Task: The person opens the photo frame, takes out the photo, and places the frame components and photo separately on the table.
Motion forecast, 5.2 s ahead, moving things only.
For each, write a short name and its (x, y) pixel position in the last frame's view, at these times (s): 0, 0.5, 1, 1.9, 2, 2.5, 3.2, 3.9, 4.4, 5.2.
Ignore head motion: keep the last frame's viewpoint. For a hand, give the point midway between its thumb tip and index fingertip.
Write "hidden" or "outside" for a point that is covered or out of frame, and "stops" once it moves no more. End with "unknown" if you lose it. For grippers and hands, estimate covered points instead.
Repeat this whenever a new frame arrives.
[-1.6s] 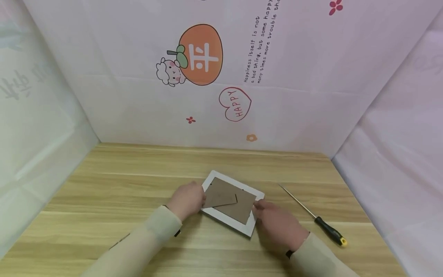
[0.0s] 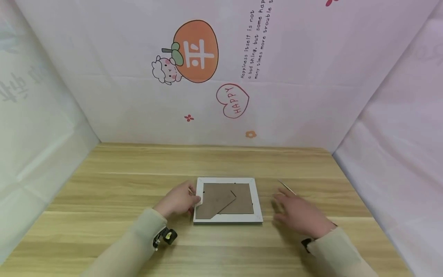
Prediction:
black and yellow screwdriver: (289, 190) (318, 216) (315, 207) (320, 185) (320, 184) (294, 181) (254, 182) (251, 183) (250, 183) (241, 171)
right hand: (278, 206) (334, 229) (332, 221) (349, 186) (350, 185) (323, 180) (279, 176) (273, 177) (272, 177) (259, 160)

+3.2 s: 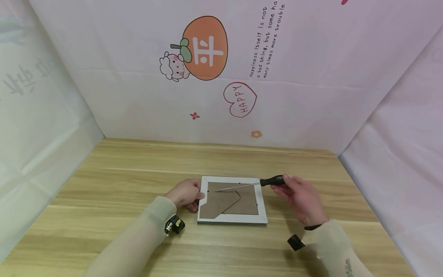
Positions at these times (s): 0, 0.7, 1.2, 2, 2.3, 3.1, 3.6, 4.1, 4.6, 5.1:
black and yellow screwdriver: (260, 183) (256, 183) (255, 184) (247, 171) (246, 169) (230, 162) (213, 161) (209, 160) (199, 152) (216, 160)
brown backing board with stand: (232, 199) (232, 199) (232, 198) (232, 198) (232, 198) (227, 196) (218, 195) (215, 196) (210, 195) (219, 195)
right hand: (286, 178) (279, 178) (278, 178) (266, 161) (260, 152) (238, 142) (213, 139) (207, 141) (189, 143) (218, 138)

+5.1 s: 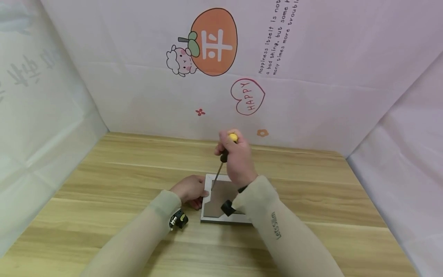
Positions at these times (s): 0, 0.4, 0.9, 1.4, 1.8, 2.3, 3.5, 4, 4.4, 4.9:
black and yellow screwdriver: (224, 159) (242, 162) (260, 183) (275, 202) (278, 206) (303, 207) (326, 197) (339, 213) stops
brown backing board with stand: (224, 195) (236, 198) stops
left hand: (213, 192) (213, 194) (212, 194) (213, 194) (213, 194) (212, 195) (212, 194) (212, 195) (217, 180) (209, 193)
right hand: (225, 136) (250, 147) (275, 180) (287, 207) (292, 215) (316, 220) (326, 217) (266, 228) (267, 229) (272, 220)

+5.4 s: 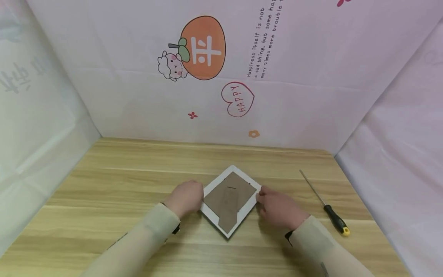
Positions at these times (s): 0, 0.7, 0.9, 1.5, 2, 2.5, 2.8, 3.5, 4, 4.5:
brown backing board with stand: (230, 199) (232, 203) (232, 204) (232, 197) (232, 197) (235, 196) (235, 195) (237, 192) (232, 194) (221, 200)
left hand: (202, 200) (213, 218) (216, 201) (215, 194) (216, 191) (219, 200) (220, 192) (238, 190) (239, 185) (234, 179)
right hand: (264, 204) (263, 202) (262, 209) (259, 198) (257, 202) (259, 198) (261, 193) (258, 185) (249, 184) (239, 182)

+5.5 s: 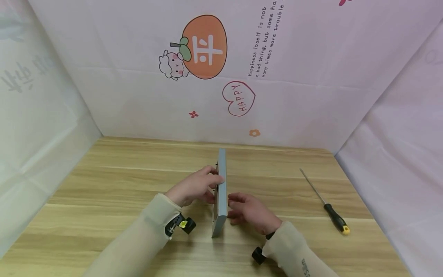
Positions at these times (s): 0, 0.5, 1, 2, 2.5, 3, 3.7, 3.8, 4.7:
white photo frame: (221, 192) (218, 193) (214, 191) (221, 185) (226, 184) (231, 188) (231, 199) stops
photo of a potted plant: hidden hidden hidden (222, 184) (226, 183) (230, 186) (230, 197) stops
left hand: (227, 178) (224, 177) (218, 174) (210, 169) (209, 173) (216, 176) (215, 188) stops
right hand: (232, 200) (229, 199) (233, 198) (248, 186) (252, 181) (257, 183) (256, 188) (255, 189) (252, 192)

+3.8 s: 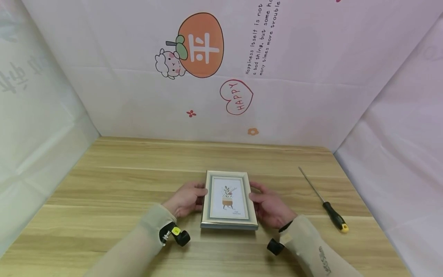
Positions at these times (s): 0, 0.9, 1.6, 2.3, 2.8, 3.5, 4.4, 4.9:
left hand: (214, 189) (212, 187) (214, 194) (217, 212) (214, 218) (214, 229) (216, 230) (216, 226)
right hand: (253, 188) (250, 191) (251, 191) (252, 195) (254, 218) (251, 230) (266, 209) (267, 209)

